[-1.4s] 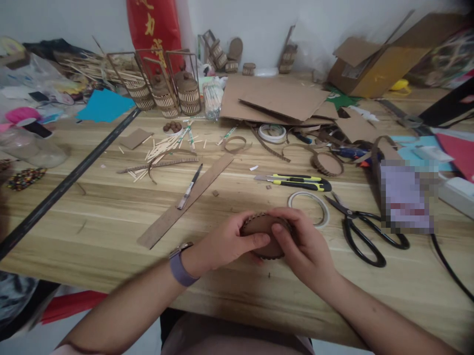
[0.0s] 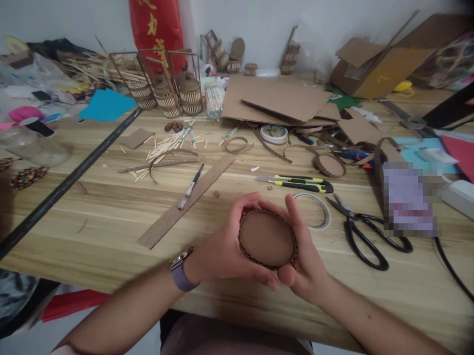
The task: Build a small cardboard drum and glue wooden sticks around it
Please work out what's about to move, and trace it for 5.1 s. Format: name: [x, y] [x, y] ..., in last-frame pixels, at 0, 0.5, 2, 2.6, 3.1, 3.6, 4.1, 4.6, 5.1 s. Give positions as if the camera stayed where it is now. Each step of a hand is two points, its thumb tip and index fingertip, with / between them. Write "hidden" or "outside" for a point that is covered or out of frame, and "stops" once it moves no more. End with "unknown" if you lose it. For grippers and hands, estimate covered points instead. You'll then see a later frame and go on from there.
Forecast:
round cardboard drum base: [267, 239] [267, 241] [269, 239] [268, 229] [279, 231] [270, 240] [266, 235] [258, 226] [259, 226]
left hand: [281, 299]/[257, 196] [288, 293]/[262, 200] [286, 307]/[257, 188] [279, 277]/[250, 189] [278, 285]/[251, 192] [281, 301]/[263, 202] [280, 286]/[259, 203] [256, 213]/[258, 211] [257, 214]/[259, 213]
right hand: [283, 287]/[291, 196] [285, 284]/[292, 196] [277, 282]/[301, 190] [275, 274]/[295, 195] [263, 259]/[298, 189] [264, 286]/[293, 192] [261, 277]/[289, 192] [247, 250]/[276, 194] [247, 251]/[271, 191]

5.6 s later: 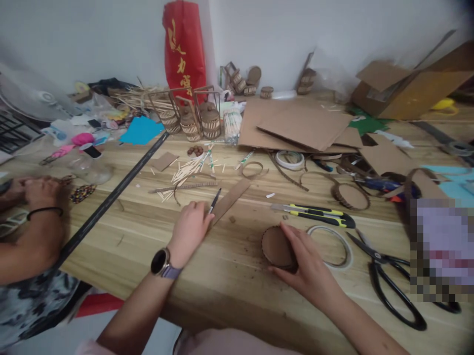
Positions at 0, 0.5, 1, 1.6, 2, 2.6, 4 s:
round cardboard drum base: [278, 248] [278, 242] [292, 234] [381, 244] [406, 259] [275, 252] [250, 227]
long wide cardboard strip: [222, 207] [222, 207] [210, 194] [197, 204] stops
black and white pen: [213, 204] [201, 195] stops
yellow and black utility knife: [315, 214] [315, 214] [315, 214] [315, 214] [314, 213] [311, 212] [286, 201]
thin white tape roll: [328, 248] [328, 248] [328, 248] [328, 248] [340, 245] [362, 240] [362, 240]
left hand: [211, 213]/[209, 209] [199, 206]/[198, 204] [208, 209]/[210, 204] [338, 341]/[321, 257] unknown
right hand: [270, 262]/[280, 222] [272, 255]/[280, 218] [282, 245]/[292, 211] [365, 257]/[392, 220] [391, 270]/[429, 234] [273, 274]/[281, 226] [294, 205]/[287, 198]

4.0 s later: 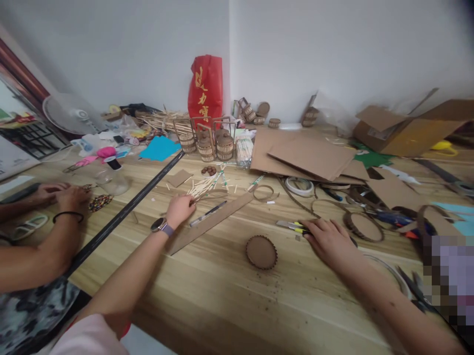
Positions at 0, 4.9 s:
yellow and black utility knife: [300, 228] [319, 234]
narrow curved cardboard strip: [424, 222] [450, 253]
left hand: [193, 205]/[193, 205] [210, 214]/[203, 216]
right hand: [307, 233]/[300, 225] [425, 252]/[458, 248]

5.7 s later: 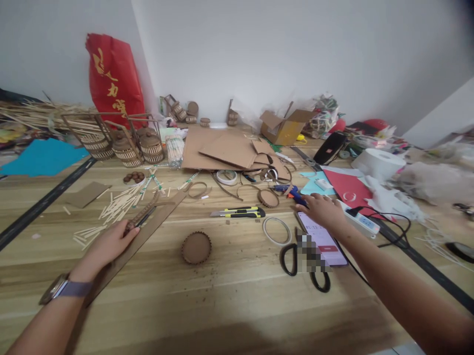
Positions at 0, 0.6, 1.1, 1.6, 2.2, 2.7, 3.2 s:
narrow corrugated cardboard strip: [137, 220] [133, 220] [115, 230] [189, 254] [102, 237] [88, 271] [88, 271]
narrow curved cardboard strip: [304, 200] [286, 188] [265, 194] [235, 212] [244, 211] [254, 230] [223, 258]
left hand: [138, 228]/[130, 233] [139, 228]/[132, 233] [129, 221]/[127, 231] [198, 261]/[202, 273] [118, 242]/[126, 243] [159, 249]/[160, 238] [230, 258]/[232, 265]
right hand: [296, 204]/[302, 200] [278, 191]/[280, 189] [262, 197]/[265, 197] [221, 216]/[224, 235] [265, 202]/[266, 208] [276, 213]/[285, 223] [253, 257]/[244, 254]

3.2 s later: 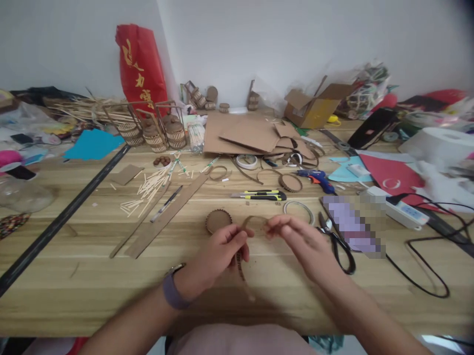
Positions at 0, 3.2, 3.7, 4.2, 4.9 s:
bunch of short wooden sticks: [152, 185] [152, 185] [158, 177] [160, 178] [160, 181]
long wooden stick: hidden [139, 198] [147, 206] stops
left hand: [253, 229]/[253, 237] [161, 199]/[156, 204] [163, 190]/[157, 180] [164, 186]/[164, 174] [162, 186]/[162, 174]

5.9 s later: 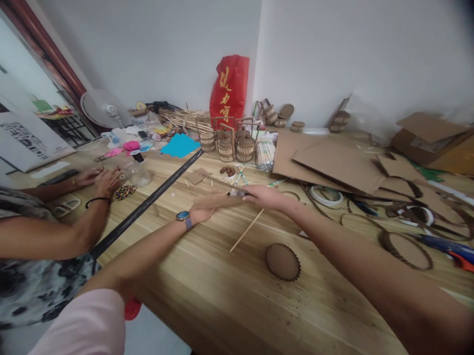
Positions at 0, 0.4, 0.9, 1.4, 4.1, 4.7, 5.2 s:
long wide cardboard strip: [226, 200] [235, 192] [244, 195] hidden hidden hidden hidden
bunch of short wooden sticks: [231, 209] [242, 232] [274, 256] [274, 267] stops
long wooden stick: [247, 231] [247, 231] [281, 258] [293, 258] stops
green and white wrapped chopsticks: [241, 178] [241, 178] [241, 178] [241, 178] [258, 172] [248, 193] [250, 185]
right hand: [243, 199]/[239, 198] [242, 194]/[242, 187] [275, 222]/[270, 226] unknown

